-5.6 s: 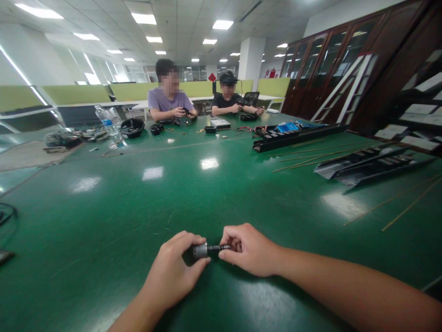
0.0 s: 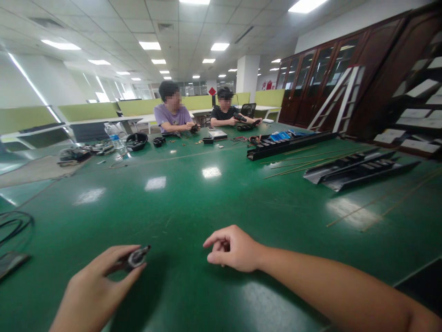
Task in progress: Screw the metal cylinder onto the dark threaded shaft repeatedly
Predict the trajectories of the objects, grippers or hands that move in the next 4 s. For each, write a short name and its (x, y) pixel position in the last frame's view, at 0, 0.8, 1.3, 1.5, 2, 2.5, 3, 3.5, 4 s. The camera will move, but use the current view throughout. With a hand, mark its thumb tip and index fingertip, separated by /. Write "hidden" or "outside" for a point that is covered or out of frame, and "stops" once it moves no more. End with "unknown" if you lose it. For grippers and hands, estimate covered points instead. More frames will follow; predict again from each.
metal cylinder with dark threaded shaft: (137, 256) (198, 256) (199, 257) (198, 257) (198, 256) (197, 256) (197, 257) (193, 255) (192, 254)
left hand: (146, 264)/(142, 251) (195, 259)/(201, 249) (195, 261)/(201, 252) (195, 260)/(201, 250) (194, 260)/(200, 250) (194, 260)/(200, 251) (194, 261)/(199, 251) (191, 259)/(196, 249) (190, 258)/(194, 247)
right hand: (208, 262)/(203, 250) (209, 268)/(204, 256) (208, 266)/(207, 258) (209, 265)/(207, 257) (207, 267)/(208, 257) (210, 263)/(210, 256) (209, 264)/(211, 257) (209, 261)/(212, 255) (208, 259)/(212, 253)

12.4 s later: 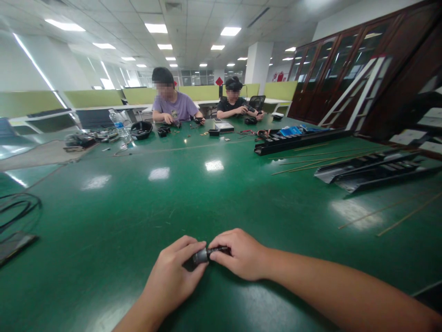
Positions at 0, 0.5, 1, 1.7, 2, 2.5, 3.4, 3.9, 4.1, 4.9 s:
metal cylinder with dark threaded shaft: (207, 255) (206, 255) (205, 256) (203, 255) (203, 255) (200, 253) (198, 252) (197, 252) stops
left hand: (203, 259)/(209, 247) (203, 259)/(210, 248) (202, 260)/(208, 248) (199, 259)/(207, 248) (199, 259)/(206, 248) (196, 257)/(204, 245) (194, 256)/(201, 244) stops

